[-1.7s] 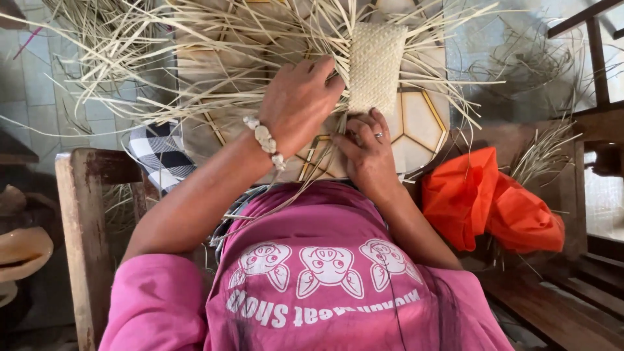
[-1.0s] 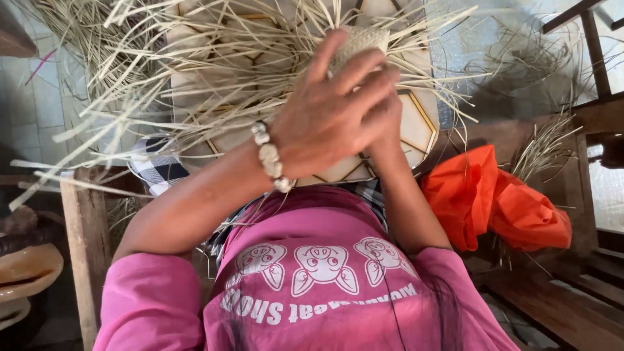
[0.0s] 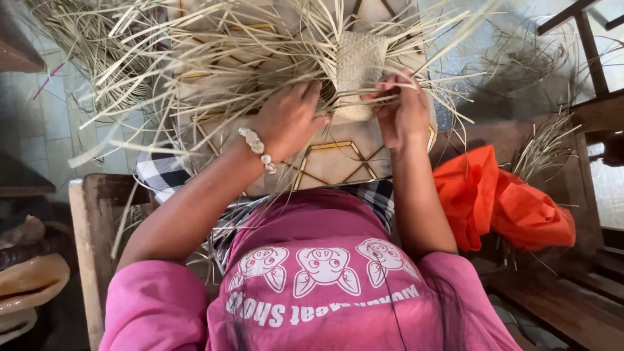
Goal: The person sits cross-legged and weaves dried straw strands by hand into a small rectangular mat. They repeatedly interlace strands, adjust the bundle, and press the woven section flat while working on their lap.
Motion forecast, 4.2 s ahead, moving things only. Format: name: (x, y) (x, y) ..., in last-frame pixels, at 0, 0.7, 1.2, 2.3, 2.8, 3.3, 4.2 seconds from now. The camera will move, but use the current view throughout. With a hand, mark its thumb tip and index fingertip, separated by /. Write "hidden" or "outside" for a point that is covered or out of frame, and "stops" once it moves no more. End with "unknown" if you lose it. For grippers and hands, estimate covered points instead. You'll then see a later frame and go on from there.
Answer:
woven straw piece with loose strands: (359, 73) (358, 80) (336, 78) (353, 94) (363, 110) (397, 107) (368, 84)
left hand: (327, 118)/(321, 83) (314, 120)/(320, 112) (316, 126)/(319, 128) (329, 46)/(322, 43) (357, 161)/(336, 80) (308, 116)/(325, 89) (300, 112)/(315, 43)
right hand: (405, 71)/(390, 86) (401, 117)/(419, 121) (315, 73)/(331, 43) (378, 62)/(387, 60) (407, 72)/(414, 68) (475, 90)/(507, 80) (363, 129)/(378, 82)

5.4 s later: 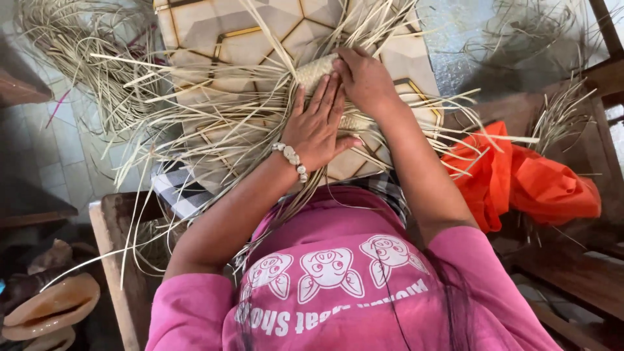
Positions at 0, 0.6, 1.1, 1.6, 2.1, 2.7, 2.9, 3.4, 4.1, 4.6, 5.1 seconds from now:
woven straw piece with loose strands: (336, 93) (331, 95) (324, 104) (329, 105) (326, 104) (321, 97) (321, 101) (325, 105) (334, 112) (330, 113) (335, 109)
left hand: (361, 141)/(343, 85) (279, 67)/(266, 42) (300, 110)/(278, 69) (302, 184)/(285, 133) (292, 187)/(289, 167) (286, 188)/(292, 174) (295, 194)/(302, 185) (310, 196)/(318, 188) (321, 198)/(324, 195) (321, 130)/(293, 55) (310, 112)/(302, 78)
right hand: (338, 61)/(335, 51) (354, 59)/(341, 60) (324, 103)/(316, 74) (359, 105)/(353, 83) (368, 115)/(368, 88) (346, 132)/(339, 102) (330, 153)/(340, 112) (329, 68)/(327, 58) (340, 108)/(331, 69) (337, 111)/(325, 74) (317, 31)/(291, 85)

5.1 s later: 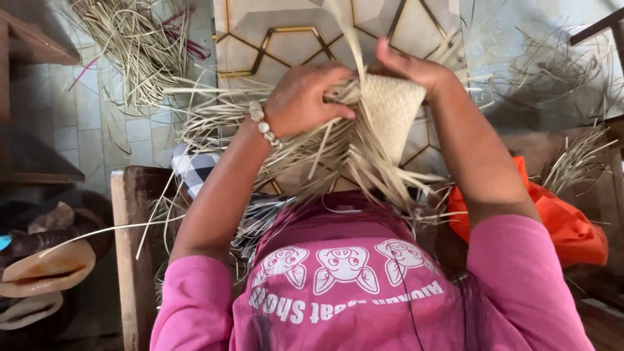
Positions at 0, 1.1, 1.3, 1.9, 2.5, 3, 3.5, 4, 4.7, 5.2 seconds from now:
woven straw piece with loose strands: (382, 119) (366, 101) (370, 100) (376, 96) (388, 90) (388, 92) (389, 95) (390, 95) (391, 95) (377, 112)
left hand: (355, 117)/(353, 84) (363, 116)/(346, 60) (378, 164)/(365, 96) (278, 145)/(260, 83) (310, 172)/(313, 164) (347, 148)/(359, 143) (346, 141)/(358, 127) (360, 125)/(362, 124) (357, 130)/(359, 127) (351, 128)/(353, 136)
right hand: (386, 42)/(339, 89) (363, 89)/(362, 59) (363, 79)/(365, 53) (375, 74)/(373, 51) (371, 123)/(374, 107) (374, 122)/(376, 111) (396, 132)/(389, 146) (380, 133)/(375, 132) (370, 122)/(368, 130) (349, 71)/(349, 83)

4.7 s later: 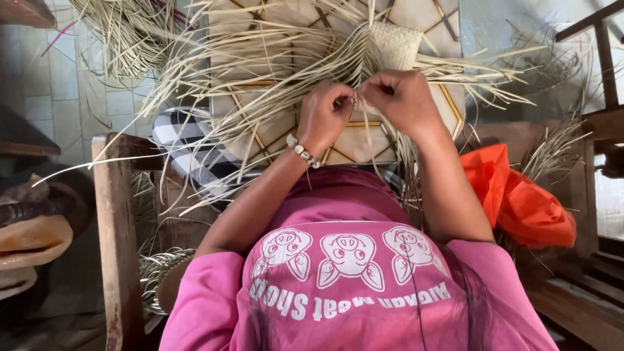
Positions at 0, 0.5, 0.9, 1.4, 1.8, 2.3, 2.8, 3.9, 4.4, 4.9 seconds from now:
woven straw piece with loose strands: (388, 62) (374, 76) (372, 79) (375, 75) (378, 72) (377, 76) (373, 76) (365, 75) (368, 74) (371, 76)
left hand: (351, 100)/(353, 97) (346, 97)/(347, 104) (346, 96)/(346, 103) (347, 99)/(345, 105) (353, 104)/(351, 109) (347, 104)/(349, 113) (346, 90)/(345, 95) (324, 99)/(326, 95) (334, 97)/(335, 102) (330, 106)/(338, 106)
right hand: (365, 89)/(363, 97) (349, 28)/(348, 42) (351, 66)/(345, 67) (355, 81)/(347, 97) (356, 90)/(364, 96) (350, 89)/(362, 85) (336, 72)/(338, 77) (342, 81)/(340, 83) (347, 93)/(341, 93) (340, 92)/(344, 104)

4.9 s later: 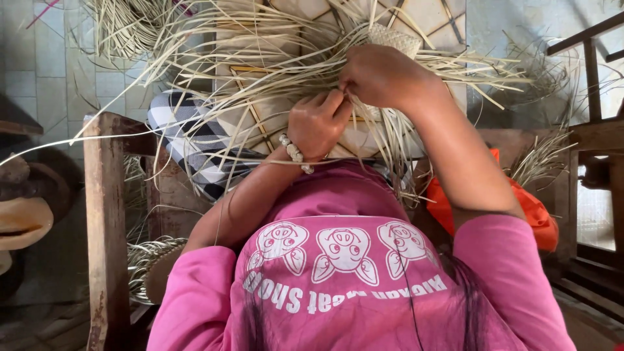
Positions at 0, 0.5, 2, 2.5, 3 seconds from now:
left hand: (340, 98)/(348, 98) (344, 98)/(343, 100) (346, 102)/(347, 106) (346, 102)/(341, 107) (350, 106)/(347, 104)
right hand: (350, 85)/(353, 97) (343, 77)/(361, 84) (359, 89)/(349, 88) (353, 87)/(342, 88) (355, 95)/(349, 95)

